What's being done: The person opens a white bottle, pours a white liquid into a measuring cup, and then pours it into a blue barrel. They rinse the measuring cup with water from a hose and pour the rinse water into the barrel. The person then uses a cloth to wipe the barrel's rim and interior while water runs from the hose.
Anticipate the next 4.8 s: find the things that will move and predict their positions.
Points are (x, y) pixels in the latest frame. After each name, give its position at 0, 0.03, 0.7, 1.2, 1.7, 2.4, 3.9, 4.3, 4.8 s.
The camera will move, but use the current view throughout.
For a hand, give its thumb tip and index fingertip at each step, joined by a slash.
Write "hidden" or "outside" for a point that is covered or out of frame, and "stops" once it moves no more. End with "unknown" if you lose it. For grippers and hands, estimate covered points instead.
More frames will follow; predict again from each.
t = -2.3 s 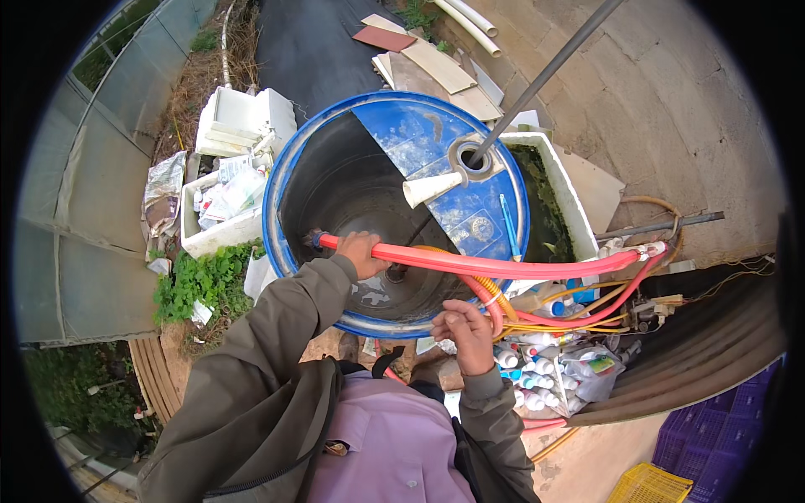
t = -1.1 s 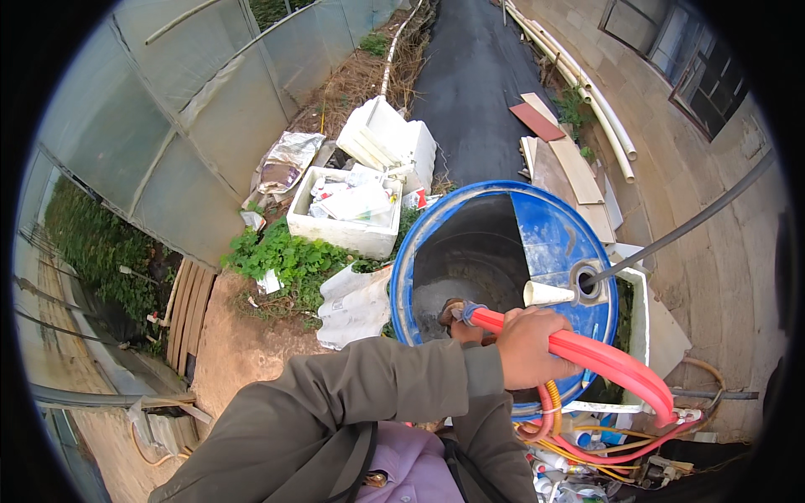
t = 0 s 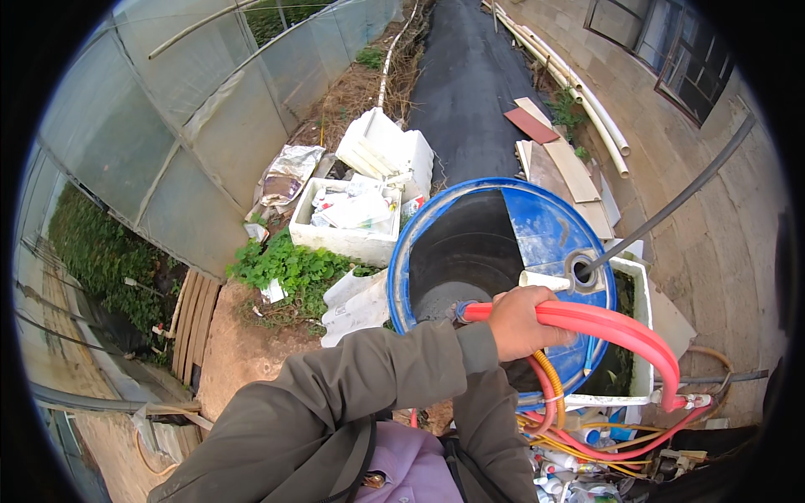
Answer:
thick red water hose: (589, 321) (589, 319) (603, 298) (611, 291) (594, 307) (560, 347) (553, 336) (544, 335) (573, 281)
plastic measuring cup: (542, 280) (542, 280) (542, 280) (542, 280) (542, 280) (542, 280) (542, 280) (538, 285) (494, 300)
left hand: (569, 339)/(555, 317) (569, 337)/(555, 316) (561, 309)/(553, 292) (566, 299)/(557, 285) (536, 310)/(531, 296) (498, 340)/(496, 321) (495, 326)/(481, 316) (494, 323)/(479, 308) (513, 269)/(496, 260)
right hand: (463, 309)/(460, 302) (463, 308)/(460, 302) (463, 295)/(457, 291) (469, 293)/(466, 299) (461, 320)/(464, 309) (477, 324)/(483, 319) (499, 326)/(502, 323) (551, 310)/(555, 285) (483, 314)/(505, 298)

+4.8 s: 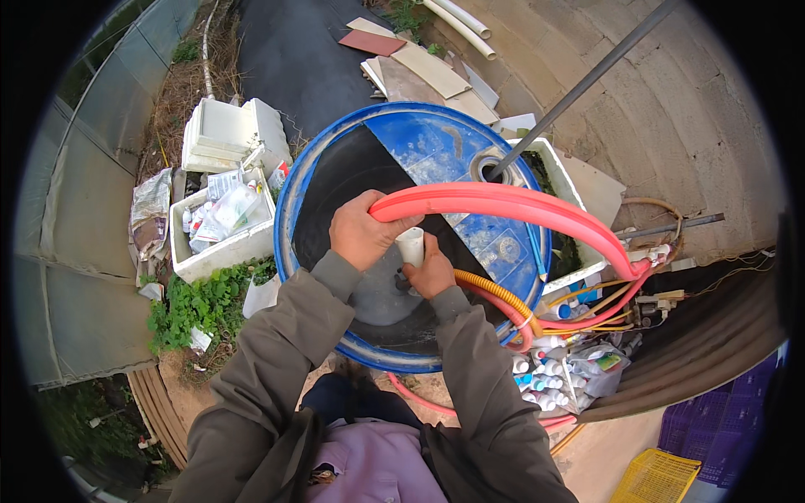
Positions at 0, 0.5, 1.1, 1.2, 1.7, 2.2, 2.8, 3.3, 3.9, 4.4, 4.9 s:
thick red water hose: (497, 200) (556, 164) (530, 167) (539, 167) (542, 173) (524, 171) (527, 167) (528, 167) (536, 175) (516, 181) (523, 182)
plastic measuring cup: (411, 249) (381, 258) (377, 260) (376, 269) (375, 267) (373, 265) (374, 261) (378, 259) (378, 268) (373, 274) hidden
left hand: (422, 216)/(395, 211) (479, 195)/(446, 190) (448, 197)/(428, 193) (462, 204)/(439, 199) (459, 212)/(438, 210) (439, 203)/(416, 198) (443, 191)/(418, 194) (441, 194)/(418, 200) (446, 206)/(425, 212) (427, 209)/(408, 214) (442, 208)/(418, 211)
right hand: (405, 265)/(420, 237) (373, 276)/(382, 247) (370, 278)/(386, 261) (368, 284)/(382, 270) (370, 275)/(365, 260) (367, 273)/(373, 242) (376, 278)/(378, 255) (369, 280)/(387, 270) (370, 269)/(376, 242) (364, 269)/(366, 251) (369, 275)/(377, 247)

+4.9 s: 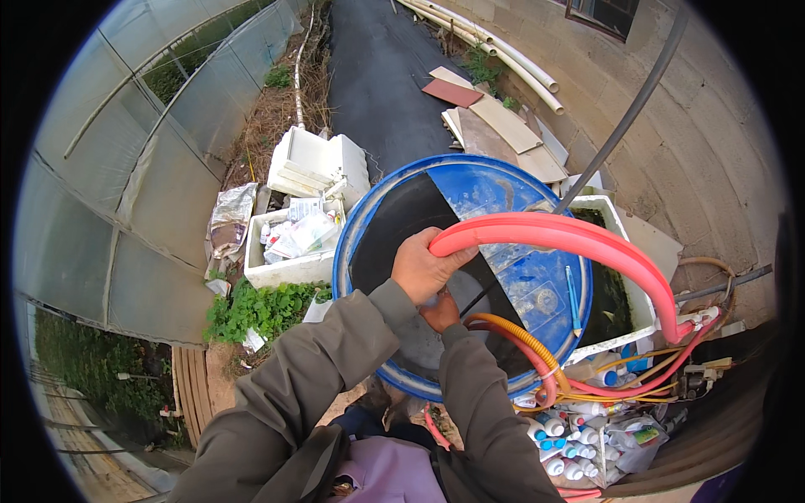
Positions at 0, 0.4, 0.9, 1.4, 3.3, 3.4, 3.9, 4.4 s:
thick red water hose: (553, 231) (549, 232) (548, 234) (569, 242) (558, 231) stops
left hand: (475, 250)/(458, 253) (475, 255)/(458, 252) (473, 253)/(458, 253) (495, 273)/(479, 277) (478, 252)/(462, 252) stops
right hand: (418, 311)/(431, 287) (421, 303)/(428, 285) (419, 323)/(439, 306) (419, 314)/(431, 292) (424, 329)/(436, 314) (423, 328)/(435, 311) (420, 318)/(428, 293) (423, 327)/(438, 317)

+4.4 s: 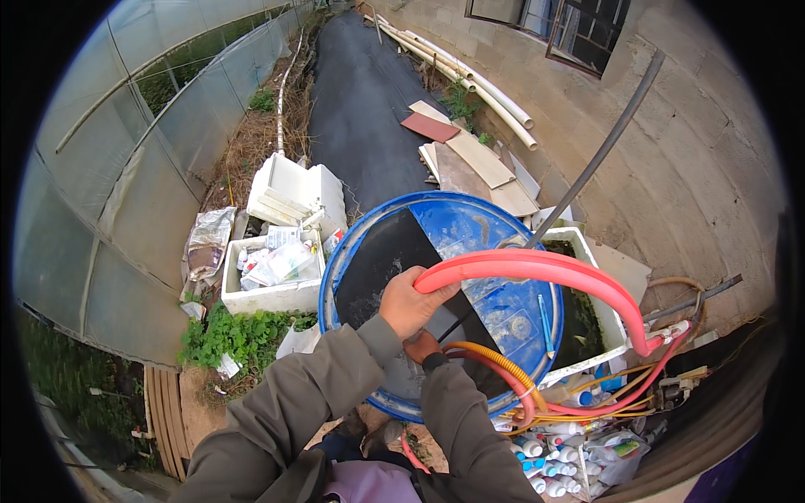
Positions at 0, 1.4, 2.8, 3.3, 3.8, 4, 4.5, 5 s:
right hand: (401, 355)/(414, 346) (399, 346)/(416, 325) (384, 342)/(392, 323) (390, 342)/(395, 319) (395, 343)/(398, 318) (395, 346)/(402, 319) (393, 359)/(397, 352) (399, 341)/(403, 319)

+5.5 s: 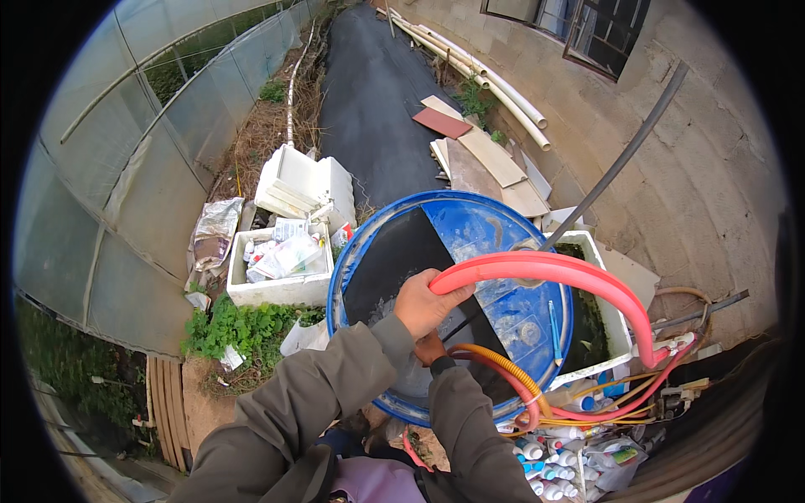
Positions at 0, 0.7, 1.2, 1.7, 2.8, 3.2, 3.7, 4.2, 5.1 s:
thick red water hose: (547, 265) (545, 264) (546, 264) (545, 265) (532, 255) (528, 258) (527, 257) (522, 283) (530, 336)
plastic measuring cup: hidden hidden hidden hidden (416, 341) (424, 337) (431, 335) (447, 342) (481, 397)
left hand: (470, 288)/(456, 288) (471, 284)/(455, 284) (469, 288)/(456, 288) (475, 292)/(459, 291) (463, 281)/(446, 281) (458, 280)/(441, 279) (460, 279)/(443, 279) (433, 287)/(416, 288) (432, 312)/(425, 297)
right hand: (407, 340)/(418, 317) (405, 340)/(411, 321) (402, 337)/(410, 318) (408, 342)/(410, 329) (410, 336)/(417, 325) (430, 316)/(417, 318) (435, 312)/(417, 314) (441, 325)/(458, 321) (473, 386)/(499, 373)

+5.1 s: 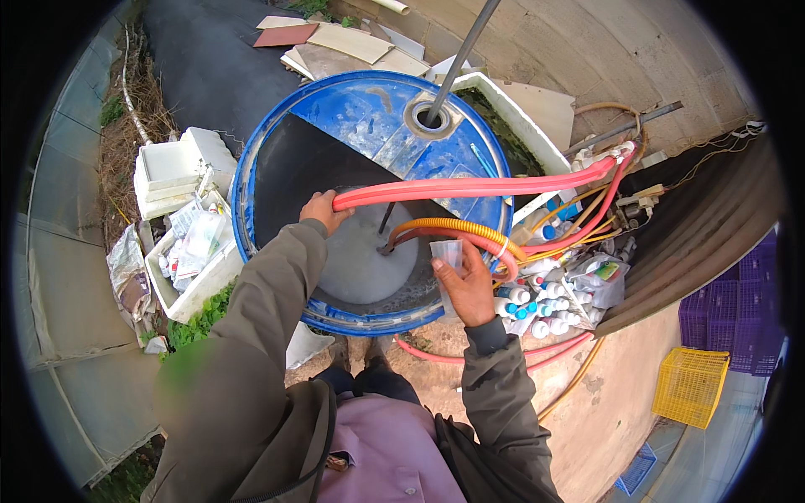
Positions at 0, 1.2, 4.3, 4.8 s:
thick red water hose: (465, 187) (506, 197) stops
plastic measuring cup: (448, 270) (423, 138) (438, 133) (438, 133)
left hand: (353, 210)/(339, 200) (345, 252)/(339, 241) (361, 254)/(357, 246) (360, 258)/(358, 251)
right hand: (435, 263)/(453, 238) (439, 159)/(424, 126) (597, 482)/(589, 490) (494, 374)/(494, 352)

